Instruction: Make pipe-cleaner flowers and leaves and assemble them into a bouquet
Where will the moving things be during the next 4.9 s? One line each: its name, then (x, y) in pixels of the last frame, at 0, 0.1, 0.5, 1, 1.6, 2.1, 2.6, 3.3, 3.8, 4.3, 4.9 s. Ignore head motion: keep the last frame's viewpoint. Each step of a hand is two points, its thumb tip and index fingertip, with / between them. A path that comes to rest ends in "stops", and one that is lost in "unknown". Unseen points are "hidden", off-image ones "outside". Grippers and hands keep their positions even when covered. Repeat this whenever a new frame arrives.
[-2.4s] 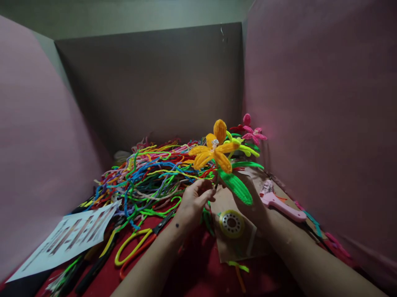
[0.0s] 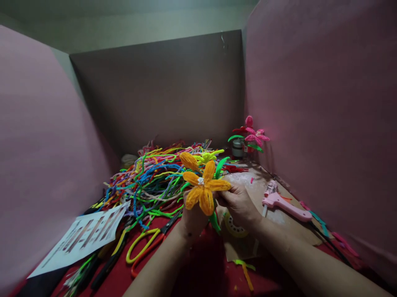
orange and yellow pipe-cleaner bouquet: (207, 181) (207, 180) (225, 166) (218, 174) (211, 180) (211, 179) (214, 177) (223, 169) (228, 163) (215, 167) (205, 163)
right hand: (216, 188)/(217, 197) (217, 187)/(219, 196) (224, 181)/(220, 185) (221, 189)/(216, 193) (217, 193)/(214, 203) (217, 195)/(216, 204) (217, 189)/(217, 201) unknown

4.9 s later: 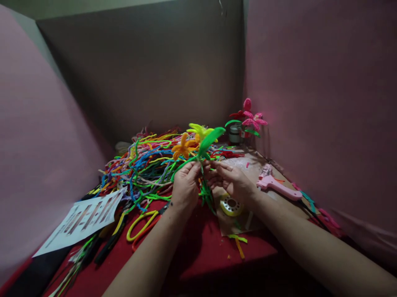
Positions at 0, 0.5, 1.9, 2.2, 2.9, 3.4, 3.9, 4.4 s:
orange and yellow pipe-cleaner bouquet: (200, 147) (196, 140) (230, 144) (223, 141) (216, 140) (227, 139) (225, 148) (215, 143)
left hand: (204, 163)/(205, 165) (198, 158)/(202, 161) (223, 177)/(215, 168) (221, 175)/(220, 181) (223, 175)/(223, 187) (223, 174)/(224, 181) (216, 172)/(215, 173) (214, 175)/(213, 170)
right hand: (217, 169)/(210, 166) (219, 169)/(215, 169) (222, 165)/(218, 168) (219, 165)/(218, 169) stops

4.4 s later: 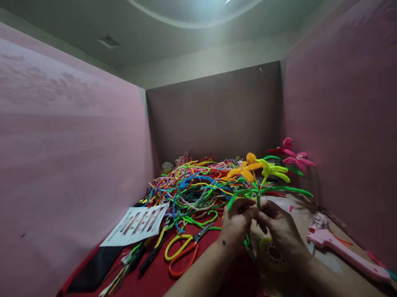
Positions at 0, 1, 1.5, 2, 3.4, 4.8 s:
orange and yellow pipe-cleaner bouquet: (258, 177) (178, 150) (149, 134) (161, 139) (172, 152) (176, 153)
left hand: (258, 210)/(255, 205) (179, 176)/(180, 176) (155, 150)/(156, 150) (167, 149)/(169, 149) (176, 164)/(175, 162) (174, 159)/(174, 161)
right hand: (254, 211)/(259, 215) (218, 193)/(219, 198) (187, 156)/(185, 157) (186, 166)/(182, 165) (184, 153)/(178, 149) (205, 150)/(198, 146)

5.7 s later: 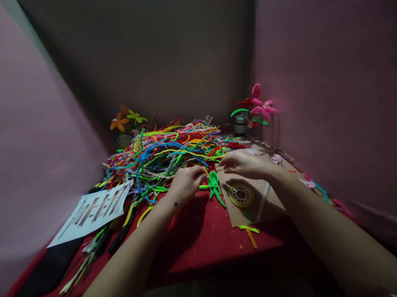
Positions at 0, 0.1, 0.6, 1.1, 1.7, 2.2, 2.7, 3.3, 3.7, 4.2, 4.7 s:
yellow tape roll: (241, 195) (241, 195) (241, 195) (240, 194) (238, 184) (230, 188) (234, 177) (241, 173) stops
left hand: (205, 176)/(207, 178) (200, 175)/(202, 177) (200, 177)/(202, 178) (201, 178)/(201, 178) (208, 178)/(210, 176) (216, 184)/(215, 177) (203, 173)/(205, 176) (198, 175)/(200, 176) (194, 182)/(197, 182) (191, 186)/(194, 188) (189, 185)/(191, 187)
right hand: (226, 172)/(219, 172) (224, 165)/(219, 167) (231, 181)/(222, 175) (244, 206)/(228, 189) (247, 198)/(226, 166) (238, 200)/(218, 170) (238, 187)/(224, 162) (242, 178)/(233, 163) (222, 181)/(212, 182) (216, 184)/(211, 187) (218, 180)/(217, 184)

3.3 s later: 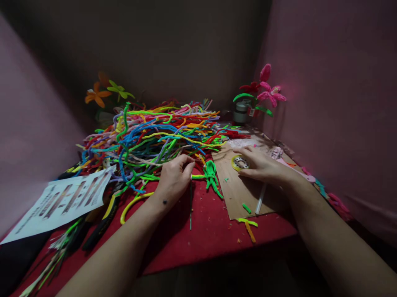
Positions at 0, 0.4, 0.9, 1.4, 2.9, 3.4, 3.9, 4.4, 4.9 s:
bunch of green pipe-cleaner leaves: (212, 176) (210, 175) (208, 177) (208, 173) (227, 172) (221, 177) (223, 146) (230, 145) (225, 146)
left hand: (193, 164)/(196, 165) (188, 171)/(191, 171) (184, 175)/(188, 178) (182, 174)/(185, 176) (203, 186)/(209, 184) (205, 181)/(207, 181) (198, 165)/(195, 154) (194, 165)/(191, 157) (194, 166)/(193, 162)
right hand: (241, 169)/(232, 152) (221, 172)/(209, 171) (212, 174)/(206, 177) (215, 169)/(213, 174) (221, 161)/(219, 154) (214, 192)/(209, 186) (228, 154)/(223, 154) (237, 148)/(227, 144) (232, 155)/(231, 157)

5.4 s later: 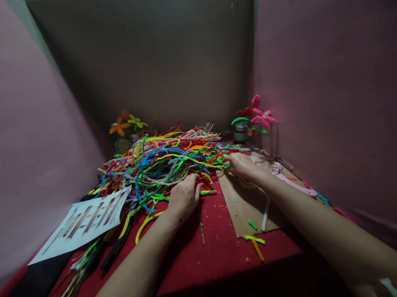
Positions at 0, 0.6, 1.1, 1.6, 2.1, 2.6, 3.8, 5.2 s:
yellow tape roll: (248, 183) (243, 177) (243, 180) (239, 181) (241, 183) (243, 183) (246, 187) (246, 187)
bunch of green pipe-cleaner leaves: (226, 163) (240, 161) stops
short green pipe-cleaner scrap: (209, 192) hidden hidden (217, 169) (222, 215) (220, 219) stops
beige pipe cleaner: (160, 182) (160, 182) (160, 182) (160, 182) (160, 182) (160, 182) (175, 174) (178, 182)
left hand: (200, 184)/(199, 182) (213, 185)/(214, 185) (226, 181)/(229, 186) (219, 178)/(218, 180) (218, 210)/(215, 213) (216, 193)/(213, 200) (167, 183)/(171, 180) (183, 192)/(184, 195)
right hand: (231, 167)/(225, 164) (240, 184)/(239, 170) (240, 189)/(230, 161) (238, 191)/(227, 163) (242, 189)/(230, 167) (235, 187)/(227, 171) (211, 188)/(206, 190) (205, 186)/(199, 186)

